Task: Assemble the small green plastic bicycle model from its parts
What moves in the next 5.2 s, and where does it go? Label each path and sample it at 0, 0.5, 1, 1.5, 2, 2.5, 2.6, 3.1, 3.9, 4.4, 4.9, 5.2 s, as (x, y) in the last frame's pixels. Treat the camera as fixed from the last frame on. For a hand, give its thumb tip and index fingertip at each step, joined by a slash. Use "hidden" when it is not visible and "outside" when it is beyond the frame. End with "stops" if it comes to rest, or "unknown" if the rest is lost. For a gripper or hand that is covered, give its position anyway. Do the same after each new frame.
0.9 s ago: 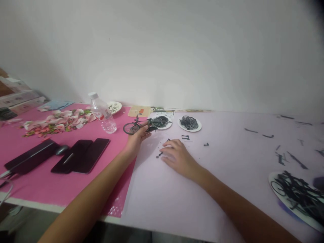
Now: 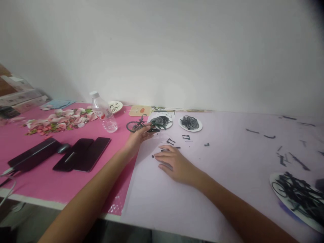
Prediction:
green model bicycle frame: (142, 125) (131, 121) (130, 120) (129, 119) (132, 121) (133, 122) (133, 122) (134, 122) (135, 123) stops
black spoked model wheel: hidden (141, 132) (141, 132) (143, 134) (151, 140) (148, 141) stops
left hand: (150, 126)/(151, 123) (136, 121)/(136, 118) (136, 120)/(136, 117) (135, 119)/(134, 116) (138, 121)/(138, 118) (139, 123)/(139, 120) (139, 123)/(139, 120) (139, 123)/(139, 120) (141, 125)/(141, 121) stops
right hand: (160, 165)/(153, 159) (155, 170)/(150, 156) (144, 145)/(142, 134) (142, 137)/(144, 134) (150, 134)/(149, 133) (152, 155)/(150, 149) (154, 157)/(151, 152) (151, 147)/(151, 148) (148, 138)/(150, 140) (148, 139)/(151, 140) (148, 139)/(152, 140) (148, 136)/(152, 138)

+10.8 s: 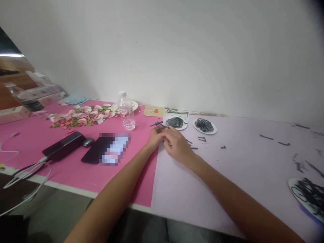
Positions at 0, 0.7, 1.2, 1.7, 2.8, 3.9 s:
right hand: (166, 139)/(160, 140) (162, 152)/(157, 148) (123, 149)/(116, 155) (131, 140)/(124, 138) (128, 147)/(123, 140) (144, 151)/(138, 151)

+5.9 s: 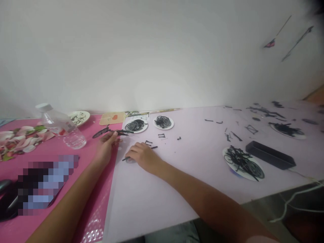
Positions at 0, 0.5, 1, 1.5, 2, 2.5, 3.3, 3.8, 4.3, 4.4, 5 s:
green model bicycle frame: (111, 132) (114, 133) (118, 133) (120, 133) (122, 133) (124, 133) (127, 134) stops
black spoked model wheel: (131, 158) (129, 154) (140, 140) (142, 136) (142, 135) (144, 135) (142, 137) stops
left hand: (118, 133)/(118, 134) (121, 134)/(120, 134) (125, 134)/(125, 132) (128, 135)/(126, 133) (130, 136)/(128, 134) (131, 136)/(129, 133) (133, 138)/(130, 135) (134, 138)/(130, 138) stops
right hand: (129, 158)/(126, 157) (127, 156)/(126, 149) (145, 141)/(138, 136) (142, 139)/(141, 134) (140, 137)/(140, 135) (142, 137)/(144, 139) (141, 138)/(138, 134) (137, 141)/(133, 137) (137, 142)/(136, 139) (138, 141)/(137, 139) (140, 141)/(140, 141)

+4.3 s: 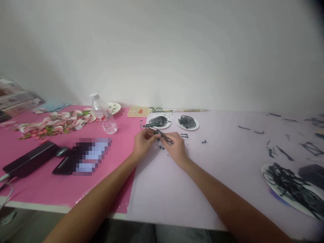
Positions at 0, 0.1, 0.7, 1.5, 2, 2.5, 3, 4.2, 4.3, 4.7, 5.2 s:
green model bicycle frame: (154, 129) (154, 129) (154, 129) (154, 129) (154, 128) (159, 124) (161, 123) (156, 126) stops
left hand: (160, 134)/(155, 134) (161, 135)/(155, 134) (159, 134)/(155, 133) (158, 133)/(154, 130) (157, 132)/(154, 128) (155, 129)/(153, 130) (155, 129)/(157, 131) (160, 136)/(157, 130) stops
right hand: (162, 137)/(160, 135) (162, 136)/(161, 135) (164, 137)/(164, 137) (164, 137)/(163, 136) (162, 138)/(163, 137) (166, 133)/(167, 135) (168, 130)/(168, 130) (164, 134)/(164, 136) (164, 134)/(164, 135) (163, 134)/(164, 135) (163, 136)/(165, 131)

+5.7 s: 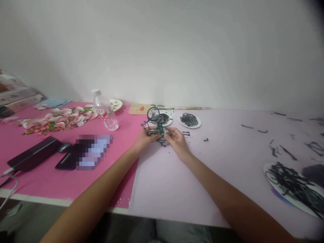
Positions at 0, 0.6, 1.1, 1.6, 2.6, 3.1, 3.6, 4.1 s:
left hand: (161, 135)/(159, 128) (161, 135)/(159, 128) (161, 137)/(160, 128) (164, 138)/(158, 127) (163, 138)/(157, 127) (163, 139)/(157, 128) stops

